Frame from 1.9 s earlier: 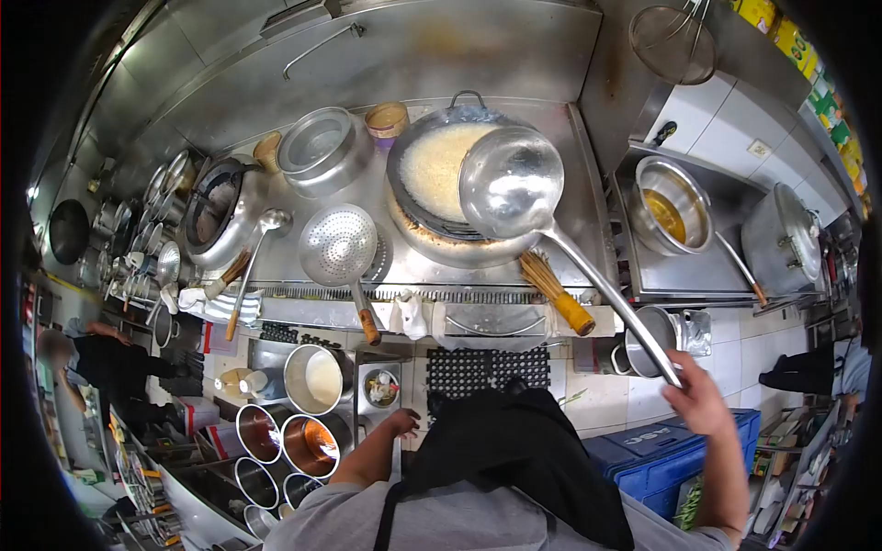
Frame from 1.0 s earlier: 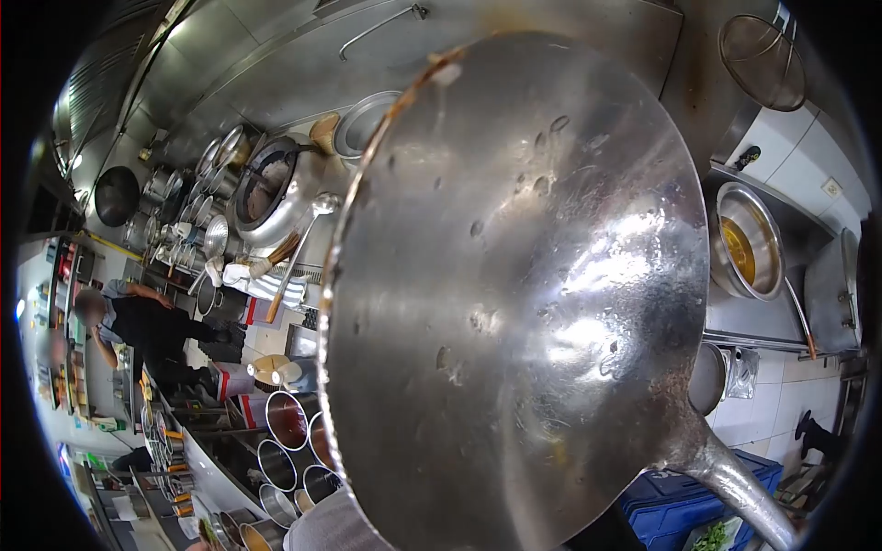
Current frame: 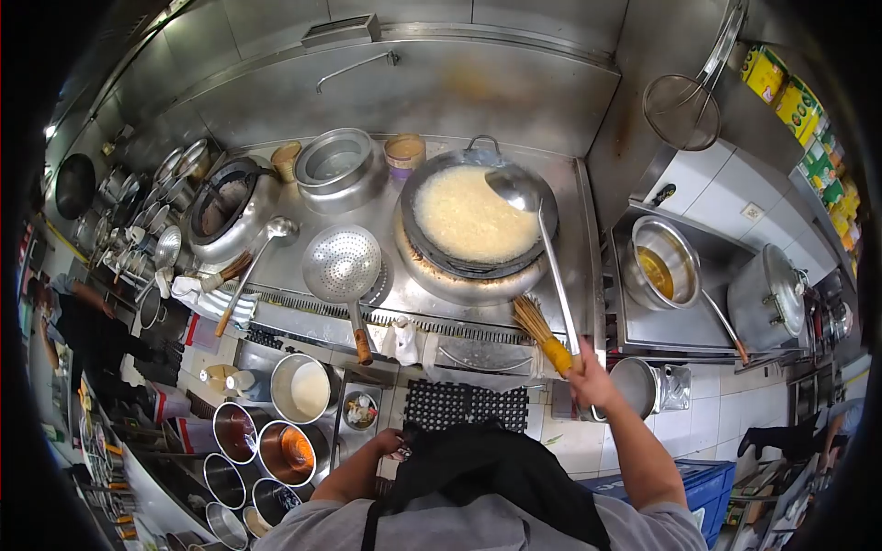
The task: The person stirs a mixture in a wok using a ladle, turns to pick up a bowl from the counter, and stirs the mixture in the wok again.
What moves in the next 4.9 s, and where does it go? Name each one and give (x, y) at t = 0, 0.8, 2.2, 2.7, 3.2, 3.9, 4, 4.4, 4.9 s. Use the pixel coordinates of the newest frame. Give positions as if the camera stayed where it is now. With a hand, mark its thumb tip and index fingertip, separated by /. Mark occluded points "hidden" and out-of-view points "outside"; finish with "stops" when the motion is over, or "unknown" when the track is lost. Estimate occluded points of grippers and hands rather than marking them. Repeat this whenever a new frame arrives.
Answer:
long steel ladle: (546, 241) (501, 253) (487, 234) (486, 262) (497, 285) (549, 260) (544, 249) (530, 223) (511, 242)
left hand: (402, 446)/(408, 442) (391, 460)/(394, 453) (379, 464)/(383, 455) (371, 457)/(378, 450) (375, 448)/(383, 440) (371, 464)/(374, 453) (377, 465)/(379, 455) (390, 484)/(389, 476) (390, 483)/(396, 475)
right hand: (570, 378)/(575, 343) (552, 342)/(552, 299) (525, 317)/(526, 274) (531, 351)/(530, 305) (552, 391)/(553, 342) (598, 344)/(585, 303) (592, 326)/(580, 288) (564, 291)/(556, 254) (547, 317)/(537, 274)

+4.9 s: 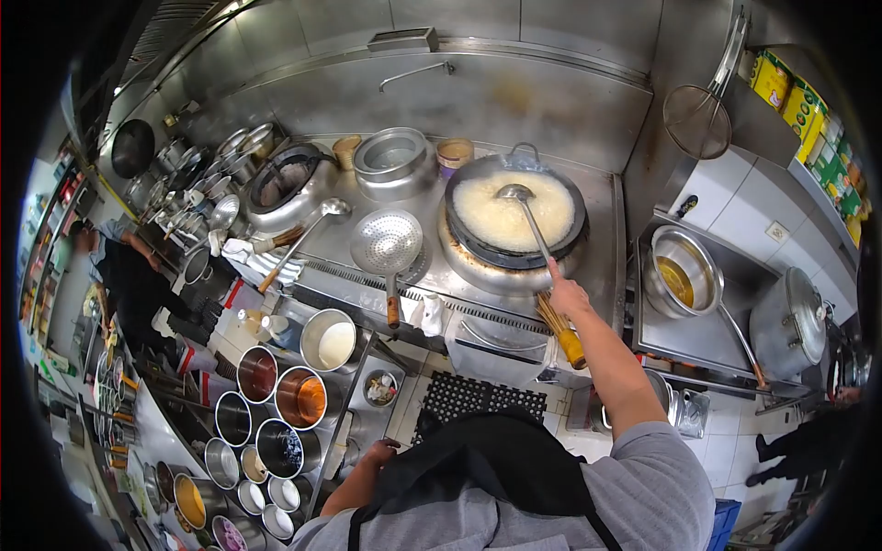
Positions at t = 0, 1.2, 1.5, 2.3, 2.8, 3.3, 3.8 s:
long steel ladle: (533, 226) (536, 262) (516, 249) (505, 207) (515, 221) (516, 249) (549, 268)
left hand: (392, 450)/(400, 444) (381, 437)/(392, 429) (378, 435)/(387, 429) (372, 436)/(380, 426) (374, 447)/(381, 447) (373, 426)/(383, 418) (385, 409)/(395, 402)
right hand: (560, 297)/(554, 258) (586, 350)/(580, 304) (557, 326)/(550, 286) (526, 273)/(527, 239) (540, 292)/(536, 254) (545, 332)/(544, 289) (595, 358)/(586, 312)

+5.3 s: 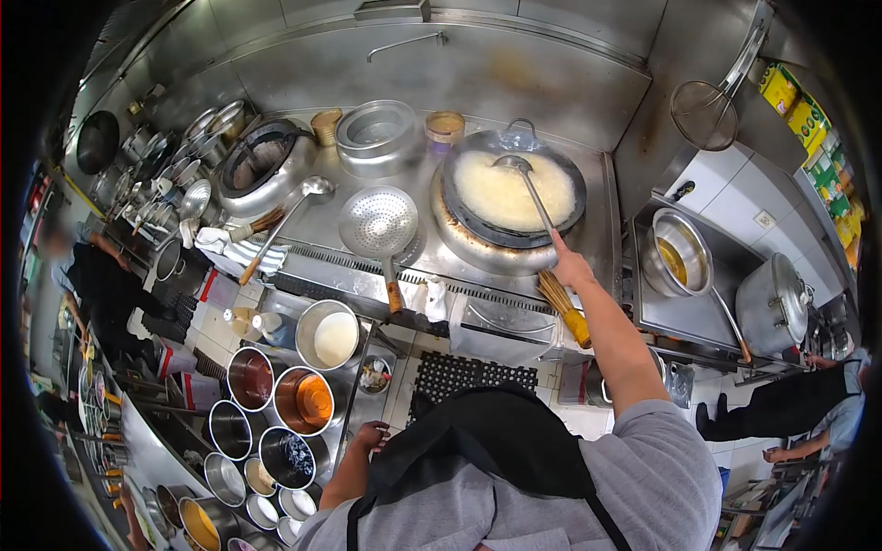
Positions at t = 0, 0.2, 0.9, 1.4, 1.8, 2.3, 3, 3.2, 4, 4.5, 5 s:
long steel ladle: (535, 196) (541, 213) (558, 239) (561, 245) (528, 223) (517, 190) (526, 215) (524, 231) (557, 274) (578, 246) (568, 197)
left hand: (380, 434)/(390, 425) (382, 427)/(393, 419) (388, 411)/(394, 404) (383, 421)/(392, 415) (386, 435)/(393, 427) (430, 493)/(435, 484) (387, 473)/(393, 467) (372, 482)/(378, 477) (382, 450)/(382, 444) (372, 448)/(379, 443) (380, 452)/(386, 448)
right hand: (563, 267)/(557, 229) (568, 279)/(560, 240) (605, 322)/(589, 279) (616, 328)/(602, 285) (576, 301)/(567, 261) (554, 257)/(548, 224) (544, 278)/(545, 247) (542, 292)/(541, 258) (591, 350)/(591, 309) (616, 320)/(613, 283) (606, 256)/(598, 225)

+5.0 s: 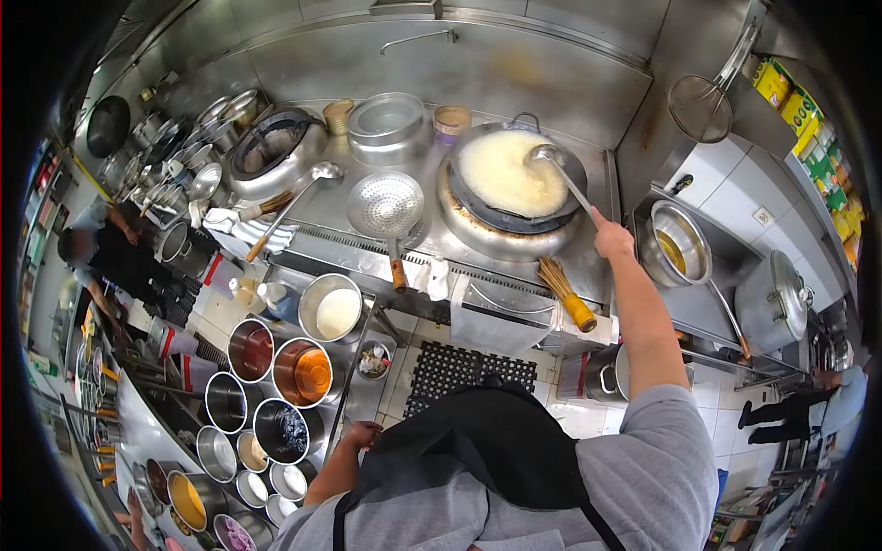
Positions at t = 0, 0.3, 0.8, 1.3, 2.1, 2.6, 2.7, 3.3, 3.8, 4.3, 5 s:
long steel ladle: (568, 180) (548, 164) (547, 192) (560, 206) (546, 228) (553, 235) (549, 228) (533, 187) (533, 173) (547, 180) (546, 189)
white cloth: (438, 280) (438, 280) (435, 267) (431, 254) (476, 231) (500, 220) stops
left hand: (375, 432)/(382, 428) (395, 400)/(402, 397) (508, 228)/(512, 201) (457, 259)/(439, 236) (471, 216)/(469, 217) (490, 194)/(500, 205) (494, 193)/(504, 205) (504, 206)/(503, 213) stops
right hand: (604, 237)/(597, 208) (563, 228)/(565, 202) (568, 256)/(570, 224) (589, 285)/(590, 251) (557, 331)/(571, 298) (592, 333)/(595, 291) (589, 318)/(589, 279) (565, 260)/(561, 225) (555, 241)/(555, 209) (549, 259)/(562, 233) (535, 268)/(543, 260)

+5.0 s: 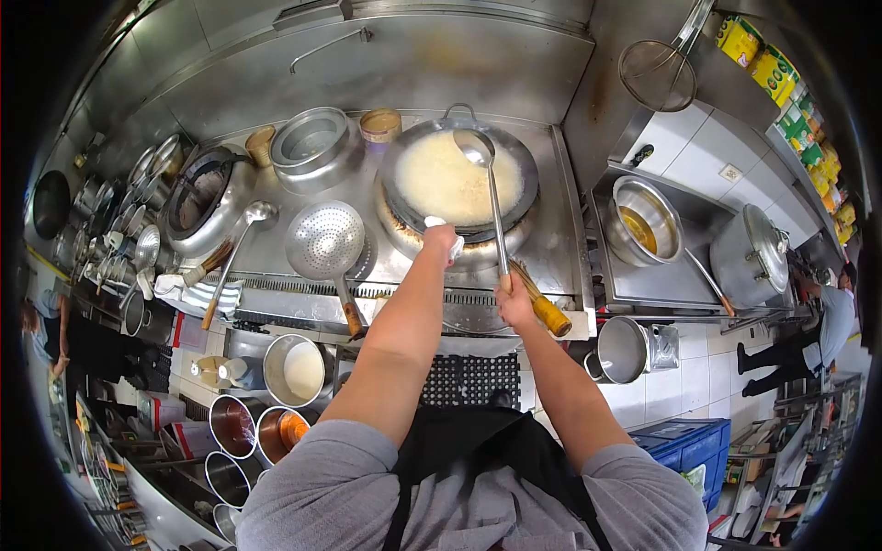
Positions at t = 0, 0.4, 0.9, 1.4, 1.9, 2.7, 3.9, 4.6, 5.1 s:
long steel ladle: (493, 196) (499, 223) (496, 246) (478, 205) (468, 176) (478, 210) (536, 228) (498, 177) (481, 191)
white cloth: (448, 238) (448, 236) (448, 240) (446, 300) (440, 333) (426, 347) (418, 354) (402, 365) (409, 368)
left hand: (452, 228)/(455, 234) (452, 223)/(455, 232) (450, 225)/(454, 235) (448, 286)/(454, 289) (446, 327)/(448, 325) (431, 339)/(434, 336) (422, 345)/(424, 340) (399, 359)/(410, 356) (411, 363)/(419, 357)
right hand: (496, 288)/(503, 274) (536, 331)/(546, 301) (543, 332)/(546, 292) (517, 282)/(519, 243) (508, 238)/(502, 207) (519, 295)/(516, 256) (596, 308)/(587, 264) (547, 241)/(534, 211) (523, 261)/(515, 228)

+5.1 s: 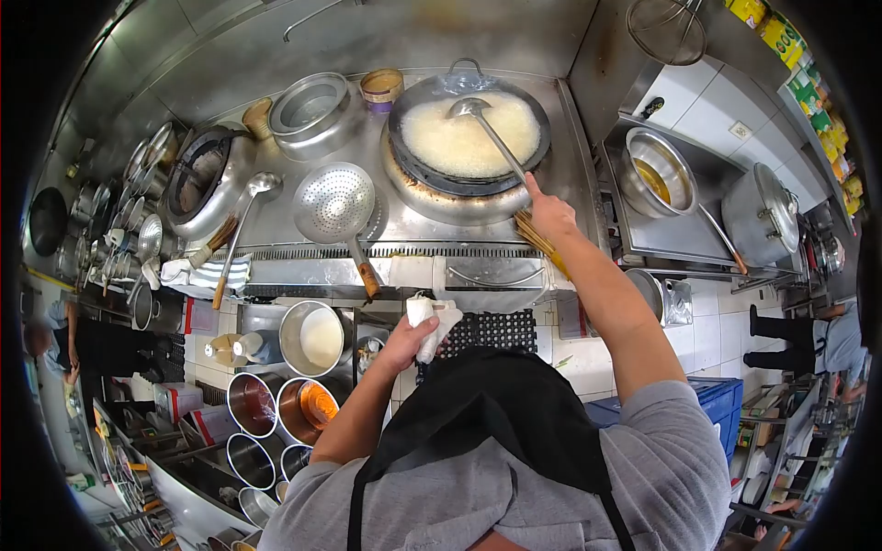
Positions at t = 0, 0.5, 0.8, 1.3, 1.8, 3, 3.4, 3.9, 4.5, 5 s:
long steel ladle: (496, 139) (511, 161) (518, 172) (528, 180) (497, 175) (479, 139) (495, 168) (496, 176) (549, 176) (523, 156)
white cloth: (433, 324) (443, 321) (444, 317) (420, 319) (415, 316) (408, 324) (417, 320) (441, 315) (443, 315) (429, 319)
left hand: (435, 318)/(442, 312) (448, 318)/(453, 315) (449, 314)/(454, 308) (424, 316)/(427, 312) (419, 314)/(424, 312) (410, 322)/(415, 318) (421, 319)/(425, 318) (446, 313)/(452, 308) (447, 311)/(451, 308) (433, 317)/(438, 311)
right hand: (543, 208)/(533, 176) (562, 237)/(553, 196) (581, 250)/(565, 207) (603, 264)/(588, 218) (566, 262)/(560, 216) (515, 214)/(511, 177) (534, 237)/(524, 193) (557, 274)/(548, 225) (621, 259)/(608, 217) (586, 235)/(566, 197)

